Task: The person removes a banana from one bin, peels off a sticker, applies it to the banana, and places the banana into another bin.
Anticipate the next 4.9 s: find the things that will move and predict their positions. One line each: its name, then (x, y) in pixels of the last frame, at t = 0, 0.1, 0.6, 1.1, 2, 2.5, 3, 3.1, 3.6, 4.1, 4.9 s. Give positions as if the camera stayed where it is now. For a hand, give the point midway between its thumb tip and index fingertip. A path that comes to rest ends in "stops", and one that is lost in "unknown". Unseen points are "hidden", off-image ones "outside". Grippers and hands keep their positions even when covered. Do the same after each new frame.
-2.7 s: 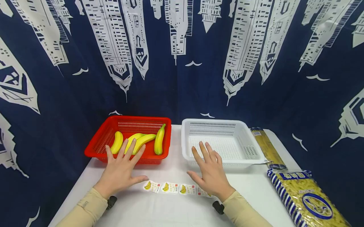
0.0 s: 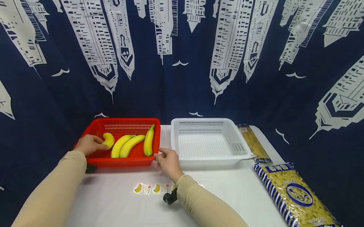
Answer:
yellow banana: (109, 141) (108, 139) (107, 137) (122, 132) (168, 186) (171, 212) (170, 214) stops
left hand: (110, 145) (110, 142) (106, 137) (119, 133) (156, 186) (157, 203) (158, 205) (158, 204) (151, 184) (149, 186) (150, 183)
right hand: (160, 152) (160, 152) (160, 152) (165, 154) (196, 163) (198, 194) (195, 196) (195, 196) (194, 193) (195, 185) (173, 170)

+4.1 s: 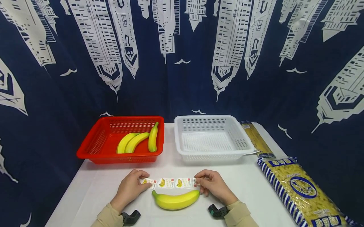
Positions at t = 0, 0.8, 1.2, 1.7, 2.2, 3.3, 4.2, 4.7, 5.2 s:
banana label sticker: (150, 183) (154, 181) (167, 173) (170, 171) (169, 174) (167, 172) stops
strip of banana stickers: (175, 183) (181, 176) (182, 171) (178, 170) (200, 170) (176, 172) stops
left hand: (154, 181) (155, 178) (166, 170) (173, 173) (175, 176) (169, 173) stops
right hand: (199, 179) (177, 165) (175, 169) (178, 172) (174, 177) (178, 172) (180, 170) stops

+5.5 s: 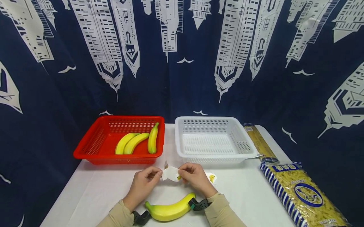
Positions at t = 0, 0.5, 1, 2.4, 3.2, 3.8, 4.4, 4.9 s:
right hand: (182, 172) (182, 172) (183, 171) (186, 169) (187, 169) (186, 169) (186, 169) (185, 166)

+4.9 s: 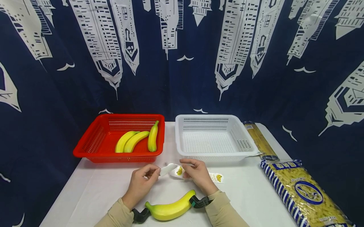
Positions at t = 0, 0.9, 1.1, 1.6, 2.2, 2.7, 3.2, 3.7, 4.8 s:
yellow banana: (171, 211) (171, 211) (171, 211) (172, 207) (174, 190) stops
banana label sticker: (167, 170) (172, 176) (173, 174) (178, 167) (178, 168) (175, 173) (172, 180) (172, 183) (172, 184)
left hand: (164, 171) (169, 177) (170, 178) (174, 204) (175, 191) (172, 178) (169, 175) (169, 180) (169, 182)
right hand: (185, 164) (182, 172) (182, 170) (186, 163) (187, 164) (184, 168) (181, 175) (181, 179) (180, 181)

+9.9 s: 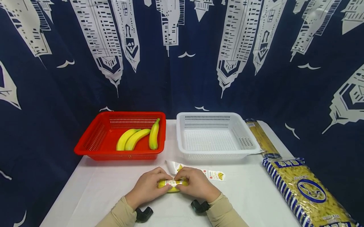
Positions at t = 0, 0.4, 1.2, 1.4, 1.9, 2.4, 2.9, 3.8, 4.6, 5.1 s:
yellow banana: (172, 186) (173, 186) (178, 186) (184, 184) (189, 186) (190, 186) (192, 186) (214, 164) (204, 131) (204, 133)
banana label sticker: (173, 183) (175, 183) (178, 183) (183, 182) (189, 184) (191, 185) (193, 184) (218, 163) (204, 129) (202, 131)
left hand: (176, 183) (174, 179) (169, 169) (170, 167) (181, 156) (186, 151) stops
right hand: (180, 184) (181, 183) (195, 184) (200, 184) (207, 185) (207, 185) (210, 184) (234, 165) (219, 132) (214, 131)

